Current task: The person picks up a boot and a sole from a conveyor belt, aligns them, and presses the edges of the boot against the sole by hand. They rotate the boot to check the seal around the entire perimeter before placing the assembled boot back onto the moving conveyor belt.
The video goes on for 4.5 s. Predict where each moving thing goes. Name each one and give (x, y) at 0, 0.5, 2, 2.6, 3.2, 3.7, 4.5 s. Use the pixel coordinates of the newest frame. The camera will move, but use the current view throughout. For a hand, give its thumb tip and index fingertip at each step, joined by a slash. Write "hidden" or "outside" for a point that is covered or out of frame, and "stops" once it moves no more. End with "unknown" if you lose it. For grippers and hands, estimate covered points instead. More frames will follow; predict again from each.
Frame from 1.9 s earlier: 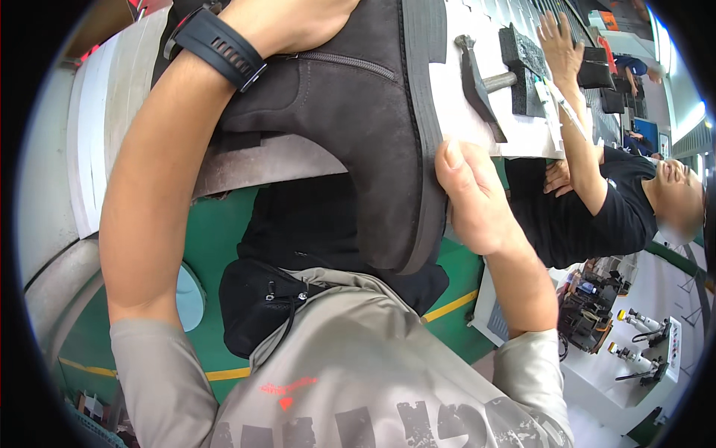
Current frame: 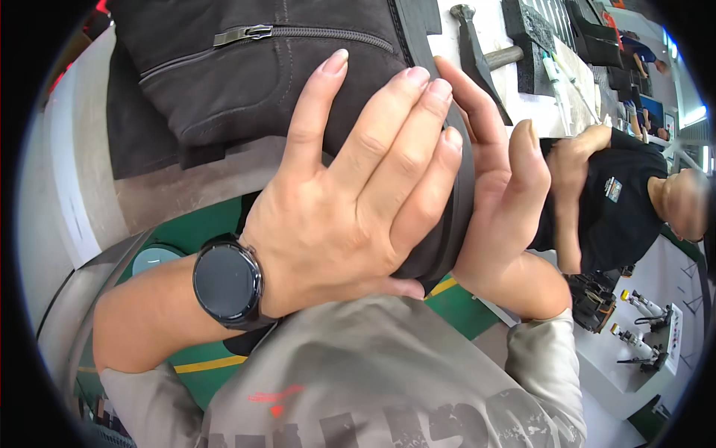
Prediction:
dark suede zip boot with sole: (324, 95) (312, 82) (593, 421) (431, 224) (447, 206) (441, 225) outside
left hand: (439, 276)/(451, 133) (419, 282)/(423, 151) unknown
right hand: (522, 116)/(445, 67) (484, 45)/(451, 28) (382, 320)/(564, 256) (332, 251)/(333, 208) (342, 242)/(342, 200) (333, 259)/(331, 216) unknown

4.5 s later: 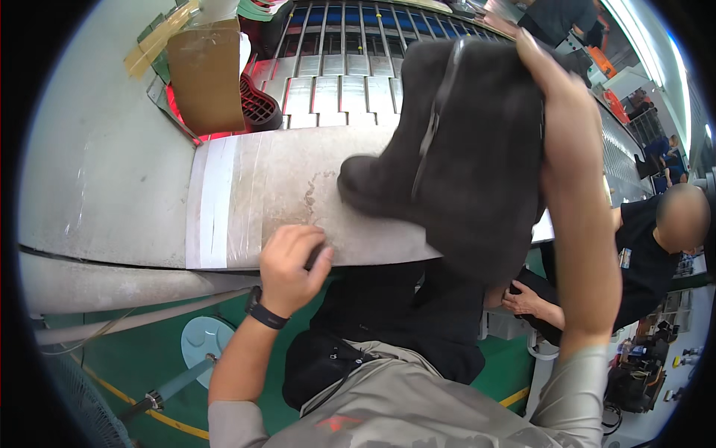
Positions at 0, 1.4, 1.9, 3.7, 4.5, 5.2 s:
dark suede zip boot with sole: (464, 151) (460, 81) stops
black rubber sole: (258, 106) (258, 106) (255, 90) (591, 188) stops
dark suede boot upper: hidden (297, 27) (297, 27) (298, 9) outside (616, 192)
left hand: (328, 246)/(321, 236) (310, 236)/(306, 231) (285, 108)/(254, 91) (292, 21)/(271, 10) outside (289, 221)/(281, 229)
right hand: (525, 46)/(505, 52) (399, 148)/(397, 145) (400, 145)/(399, 150) (412, 170)/(415, 167) (405, 147)/(407, 149) (403, 141)/(403, 150)

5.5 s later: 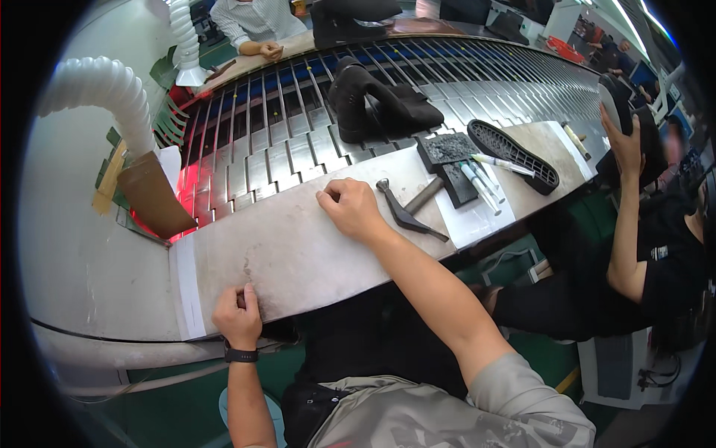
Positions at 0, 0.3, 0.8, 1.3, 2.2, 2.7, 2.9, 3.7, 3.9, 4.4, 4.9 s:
left hand: (248, 283)/(245, 292) (246, 285)/(242, 295) (276, 269)/(272, 277) (276, 269)/(270, 275) (270, 273)/(267, 280) (265, 277)/(263, 286) (263, 281)/(262, 287) (259, 283)/(257, 289) (259, 283)/(257, 289) (265, 278)/(262, 286) (265, 277)/(260, 284)
right hand: (321, 191)/(329, 197) (318, 191)/(324, 195) (354, 178)/(363, 186) (352, 184)/(358, 189) (342, 189)/(350, 193) (339, 197)/(344, 199) (335, 197)/(340, 201) (330, 206)/(334, 208) (330, 205)/(334, 207) (340, 201)/(342, 200) (339, 199)/(340, 198)

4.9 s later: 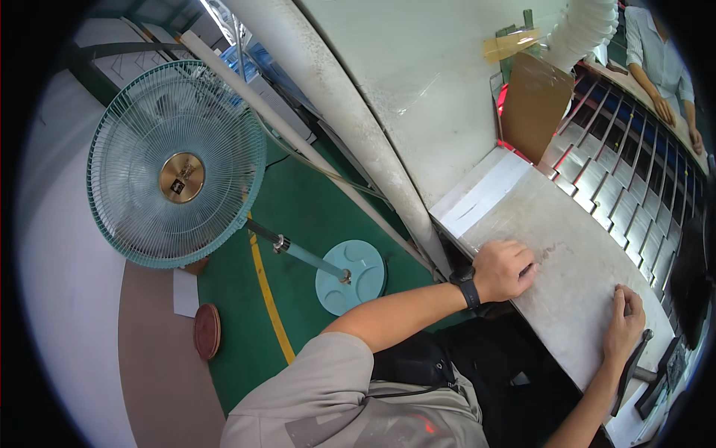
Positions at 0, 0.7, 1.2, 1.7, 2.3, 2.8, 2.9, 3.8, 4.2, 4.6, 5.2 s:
left hand: (534, 263)/(525, 263) (532, 261)/(524, 261) (529, 260)/(522, 259) (528, 258)/(520, 258) (525, 255)/(517, 255) (523, 253)/(515, 255) (523, 252)/(515, 254) (520, 250)/(512, 252) (521, 259)/(515, 260) (526, 260)/(520, 262) (522, 256)/(516, 257)
right hand: (621, 290)/(620, 289) (622, 288)/(620, 286) (621, 285)/(619, 284) (620, 283)/(618, 283) (618, 282)/(616, 281) (617, 280)/(616, 278) (616, 280)/(615, 278) (615, 277)/(613, 276) (612, 288)/(611, 289) stops

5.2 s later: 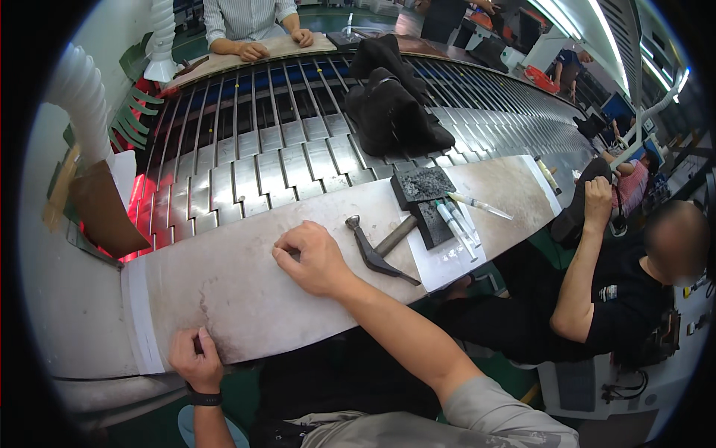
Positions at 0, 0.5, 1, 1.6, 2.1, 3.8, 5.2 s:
left hand: (200, 328)/(199, 334) (195, 329)/(195, 335) (193, 332)/(192, 337) (191, 334)/(191, 339) (188, 333)/(188, 338) (178, 336)/(176, 339) (172, 342)/(168, 343)
right hand: (277, 248)/(283, 250) (274, 249)/(281, 250) (272, 250)/(280, 254) (272, 252)/(279, 255) (270, 252)/(278, 254) (259, 256)/(270, 261) (256, 258)/(269, 263)

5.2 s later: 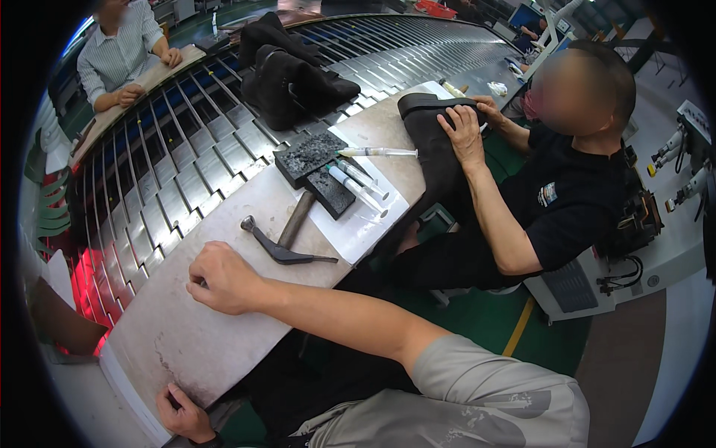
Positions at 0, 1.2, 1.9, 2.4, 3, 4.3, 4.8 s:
black rubber sole: hidden hidden hidden (110, 234) (185, 278) (195, 306) (195, 306)
dark suede boot upper: hidden hidden (79, 203) (79, 203) (79, 203) (50, 252) (268, 355)
left hand: (168, 382)/(167, 384) (141, 342)/(134, 340) (86, 306)/(82, 302) (113, 259)/(107, 248) (137, 228)/(125, 220) (58, 325)/(42, 308) (219, 437)/(220, 388)
right hand: (192, 284)/(205, 283) (203, 273)/(209, 272) (207, 288)/(206, 282) (199, 284)/(202, 281) (197, 256)/(205, 218) (271, 372)/(251, 354) (354, 425)/(310, 394)

